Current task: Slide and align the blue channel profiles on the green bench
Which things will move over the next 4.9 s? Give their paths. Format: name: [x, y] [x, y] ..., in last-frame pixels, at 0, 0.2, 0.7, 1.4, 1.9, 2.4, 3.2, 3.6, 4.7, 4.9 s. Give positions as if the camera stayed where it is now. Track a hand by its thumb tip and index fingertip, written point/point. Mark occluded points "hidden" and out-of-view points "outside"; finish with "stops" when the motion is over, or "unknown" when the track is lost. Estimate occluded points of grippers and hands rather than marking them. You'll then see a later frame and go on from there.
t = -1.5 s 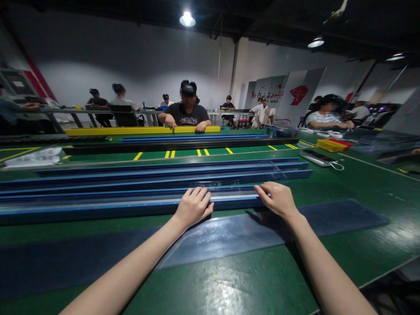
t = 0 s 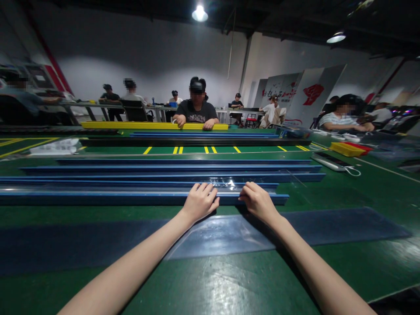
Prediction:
long blue channel profile with clear liner: [150, 195] [147, 195] [146, 195] [145, 195] [141, 195] [138, 194] stops
right hand: [242, 195]/[243, 199] [237, 195]/[238, 199] [234, 194]/[234, 198] [234, 194]/[231, 198] [227, 195]/[224, 199] [221, 195]/[218, 198] [228, 196]/[228, 193] [247, 185]/[254, 195] [244, 186]/[250, 197] [232, 195]/[235, 200]

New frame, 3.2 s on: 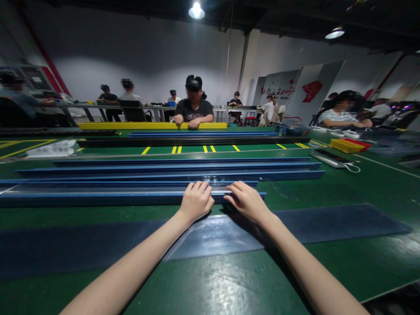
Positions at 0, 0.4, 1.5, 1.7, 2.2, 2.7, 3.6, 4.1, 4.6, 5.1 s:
right hand: [227, 195]/[227, 193] [246, 183]/[253, 194] [243, 185]/[249, 195] [231, 195]/[234, 199] [244, 184]/[250, 193] [235, 192]/[238, 198] [239, 189]/[243, 198] [250, 182]/[254, 193] [235, 192]/[240, 200] [243, 186]/[248, 196]

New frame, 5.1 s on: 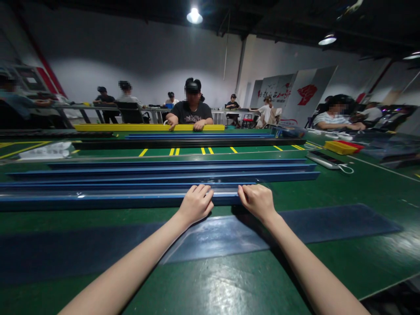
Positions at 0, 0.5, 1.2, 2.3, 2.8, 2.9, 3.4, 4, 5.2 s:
long blue channel profile with clear liner: [131, 198] [132, 198] [132, 198] [139, 198] [137, 196] [137, 197] [142, 196] stops
right hand: [240, 187]/[245, 197] [239, 188]/[244, 197] [231, 194]/[236, 202] [231, 195]/[234, 202] [263, 180]/[259, 190] [260, 184]/[258, 194] [261, 181]/[256, 193] [255, 184]/[255, 194] [256, 183]/[258, 189]

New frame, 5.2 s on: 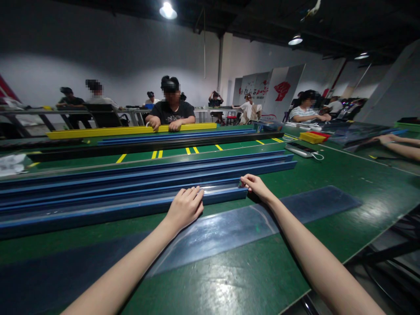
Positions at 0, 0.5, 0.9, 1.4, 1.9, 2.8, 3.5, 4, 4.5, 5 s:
left hand: [201, 201]/[204, 193] [201, 201]/[204, 194] [201, 201]/[204, 196] [201, 201]/[203, 195] [201, 201]/[203, 195] [201, 202]/[203, 194] [203, 200]/[201, 195] [204, 199]/[198, 200] stops

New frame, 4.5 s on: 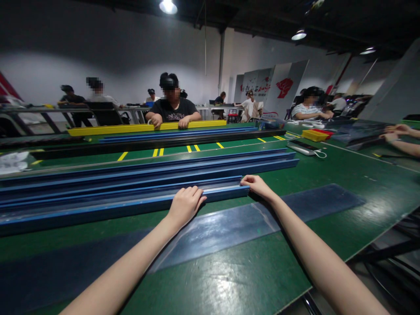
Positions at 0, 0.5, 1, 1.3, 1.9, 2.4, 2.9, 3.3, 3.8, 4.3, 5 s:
long blue channel profile with clear liner: [123, 205] [124, 205] [123, 205] [121, 205] [118, 207] [127, 205] [131, 204] [132, 204] [134, 203] stops
right hand: [241, 183]/[242, 186] [241, 183]/[241, 187] [243, 181]/[242, 184] [249, 173]/[245, 175] [216, 193]/[217, 194] [234, 187]/[235, 188] [229, 191]/[235, 189] [224, 190]/[231, 191] [232, 189]/[238, 190] stops

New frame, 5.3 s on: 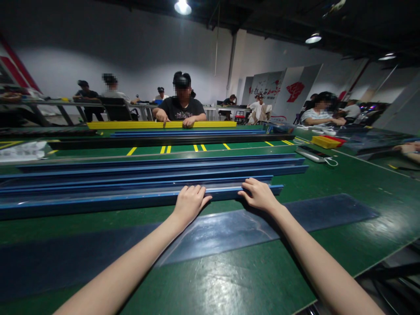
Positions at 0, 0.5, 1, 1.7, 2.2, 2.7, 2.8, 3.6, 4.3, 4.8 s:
long blue channel profile with clear liner: [145, 198] [145, 197] [145, 197] [145, 197] [145, 197] [145, 197] [144, 197] [153, 197] [154, 196] [158, 197]
right hand: [240, 191]/[244, 193] [240, 192]/[243, 193] [240, 192]/[243, 193] [239, 192]/[242, 193] [235, 194]/[234, 188] [234, 189]/[237, 191] [235, 189]/[237, 191] [243, 191]/[248, 190] [236, 191]/[241, 192] [241, 192]/[245, 193]

